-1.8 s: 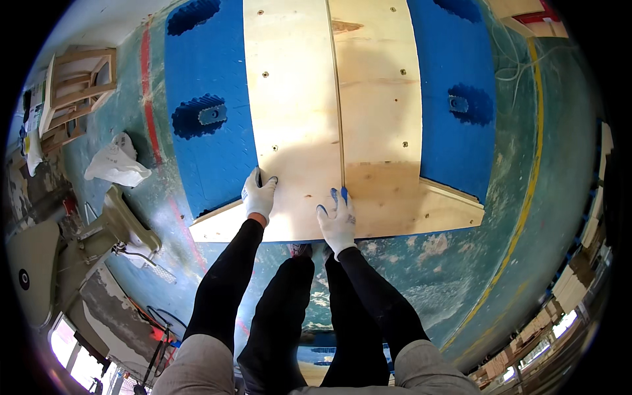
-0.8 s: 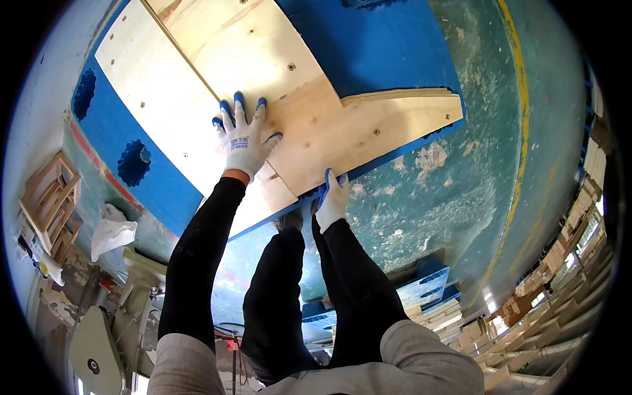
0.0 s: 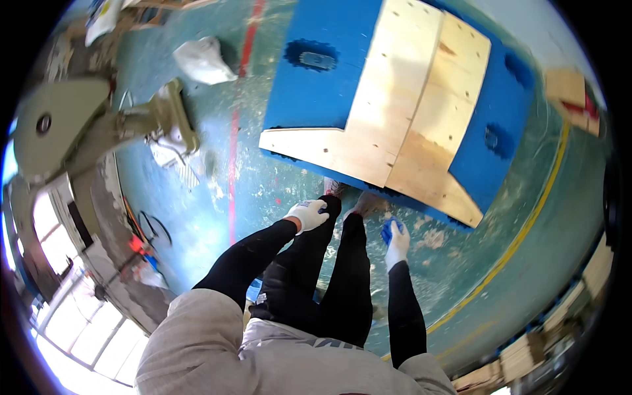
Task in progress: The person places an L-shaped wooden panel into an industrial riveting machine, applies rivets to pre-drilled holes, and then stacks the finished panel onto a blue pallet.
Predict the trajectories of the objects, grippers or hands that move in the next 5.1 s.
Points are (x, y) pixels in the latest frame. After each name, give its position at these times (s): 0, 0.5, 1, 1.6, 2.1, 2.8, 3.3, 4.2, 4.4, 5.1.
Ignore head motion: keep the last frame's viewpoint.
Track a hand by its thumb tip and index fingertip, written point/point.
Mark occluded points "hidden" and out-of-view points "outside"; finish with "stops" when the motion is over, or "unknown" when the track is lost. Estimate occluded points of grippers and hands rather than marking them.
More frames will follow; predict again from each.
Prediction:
L-shaped plywood panel: hidden (250, 349) (250, 349) (241, 351) (199, 362) (148, 306) (142, 296) (118, 316) (110, 302) (91, 293)
left hand: (328, 216)/(323, 206) (267, 285)/(269, 277) (235, 316)/(241, 319) (246, 325)/(249, 328) (207, 341)/(213, 337) (177, 327)/(173, 321) (157, 291)/(157, 285) (116, 276)/(110, 261) (107, 272)/(101, 260) (89, 262)/(84, 252)
right hand: (395, 222)/(394, 218) (345, 218)/(350, 206) (236, 275)/(242, 268) (214, 303)/(218, 297) (203, 331)/(202, 328) (166, 282)/(159, 274) (160, 277)/(159, 271) (153, 349)/(153, 340) (144, 330)/(143, 316) (122, 304)/(122, 293)

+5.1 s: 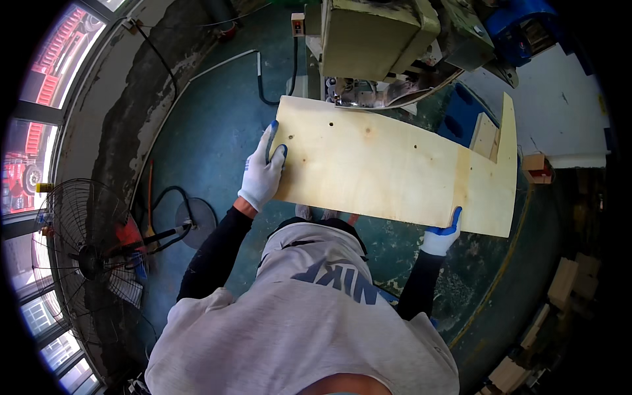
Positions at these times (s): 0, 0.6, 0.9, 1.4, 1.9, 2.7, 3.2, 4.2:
L-shaped plywood panel: (420, 178) (416, 160) (419, 161) (431, 164) (444, 165) (438, 166) (442, 163) (432, 163)
left hand: (282, 150)/(273, 126) (288, 125)/(281, 104) (278, 144)/(285, 147) (302, 131)/(306, 129) (308, 122)/(310, 123) (296, 137)/(304, 153) (309, 107)/(315, 126) (294, 139)/(301, 155)
right hand: (455, 209)/(450, 197) (462, 196)/(454, 183) (463, 196)/(457, 183) (473, 206)/(468, 193) (477, 200)/(470, 186) (477, 209)/(470, 194) (478, 203)/(473, 189) (475, 211)/(469, 196)

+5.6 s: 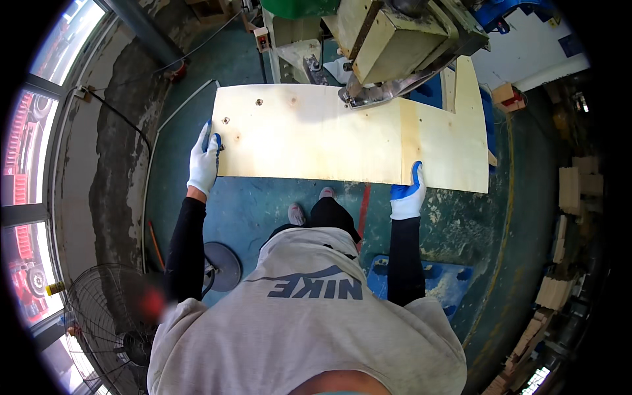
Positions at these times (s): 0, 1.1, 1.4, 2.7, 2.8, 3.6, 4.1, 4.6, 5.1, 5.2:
L-shaped plywood panel: (370, 140) (350, 167) (308, 167) (306, 134) (307, 133) (276, 177) (253, 178) (242, 167) (238, 158) (234, 157)
left hand: (217, 139)/(211, 129) (244, 180)/(251, 171) (193, 182)/(201, 172) (271, 152)/(282, 147) (271, 151)/(282, 146) (215, 195)/(215, 184) (175, 193)/(182, 181) (183, 181)/(185, 172) (177, 164)/(183, 154) (183, 169)/(192, 157)
right hand: (420, 167)/(410, 156) (440, 202)/(428, 189) (396, 204)/(384, 192) (394, 171)/(384, 162) (395, 172)/(386, 162) (409, 183)/(407, 182) (379, 170)/(377, 171) (362, 151)/(359, 148) stops

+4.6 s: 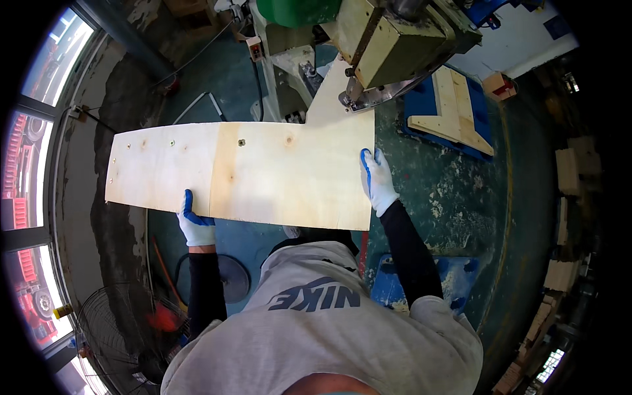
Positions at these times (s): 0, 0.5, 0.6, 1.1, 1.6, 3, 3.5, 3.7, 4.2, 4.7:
L-shaped plywood panel: (247, 173) (242, 164) (238, 164) (201, 201) (194, 213) (225, 268) (219, 263) (234, 261) (401, 198) (505, 142)
left hand: (187, 190)/(188, 181) (181, 173)/(185, 164) (188, 178)/(196, 165) (157, 200)/(164, 187) (154, 212)/(159, 204) (178, 295)/(179, 282) (148, 266)/(155, 257) (157, 252)/(162, 245) (341, 199)/(343, 197) (493, 136)/(488, 132)
right hand: (365, 150)/(362, 147) (363, 150)/(359, 148) (365, 151)/(361, 149) (312, 187)/(306, 180) (325, 152)/(321, 152) (326, 146)/(315, 141) (328, 154)/(317, 153) (359, 187)/(345, 183) (450, 173)/(450, 170) (517, 146)/(518, 143)

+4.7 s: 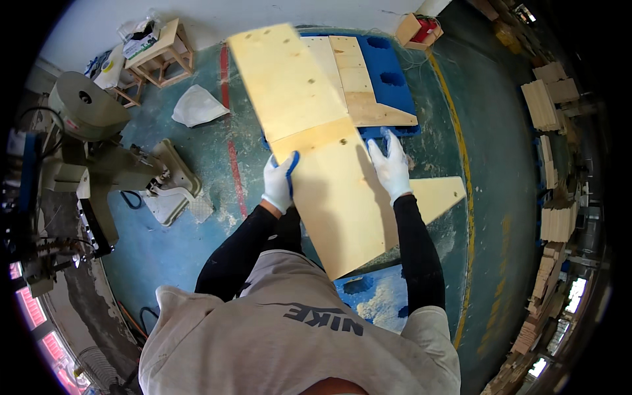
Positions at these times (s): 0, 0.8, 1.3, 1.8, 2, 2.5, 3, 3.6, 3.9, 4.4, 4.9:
L-shaped plywood panel: (321, 158) (418, 93) (409, 84) (407, 81) (392, 77) (359, 82) (357, 84) (355, 81) (347, 103) stops
left hand: (295, 155)/(296, 146) (403, 106)/(399, 111) (404, 93)/(400, 99) (403, 98)/(395, 102) (391, 103)/(382, 102) (354, 118)/(345, 111) (352, 119)/(346, 117) (352, 117)/(346, 114) (360, 123)/(353, 125) (370, 209)/(368, 212) (366, 295)/(367, 296)
right hand: (371, 143)/(385, 130) (426, 91)/(426, 90) (412, 83)/(411, 83) (414, 81)/(415, 81) (403, 82)/(407, 82) (372, 88)/(376, 85) (371, 94)/(375, 90) (371, 92)/(375, 89) (376, 100)/(375, 99) (351, 101)/(348, 102) (308, 192)/(306, 191)

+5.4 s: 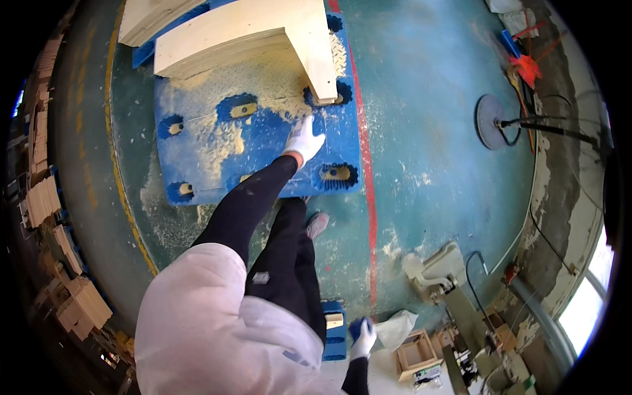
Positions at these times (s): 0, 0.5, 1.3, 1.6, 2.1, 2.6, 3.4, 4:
L-shaped plywood panel: (252, 20) (265, 23) (441, 286) (466, 341) (475, 308) (442, 377) (419, 318) (462, 329)
left hand: (323, 135)/(310, 116) (318, 96)/(298, 74) (396, 349)/(404, 325) (373, 326)/(375, 312) (460, 286)/(482, 287) (454, 349)/(460, 341) (468, 278)/(466, 267) (525, 299)/(519, 293)
right hand: (364, 321)/(363, 317) (354, 305)/(352, 301) (430, 294)/(433, 280) (431, 345)/(443, 335) (431, 322)/(438, 318) outside (360, 361)/(361, 355) (378, 386)/(383, 374)

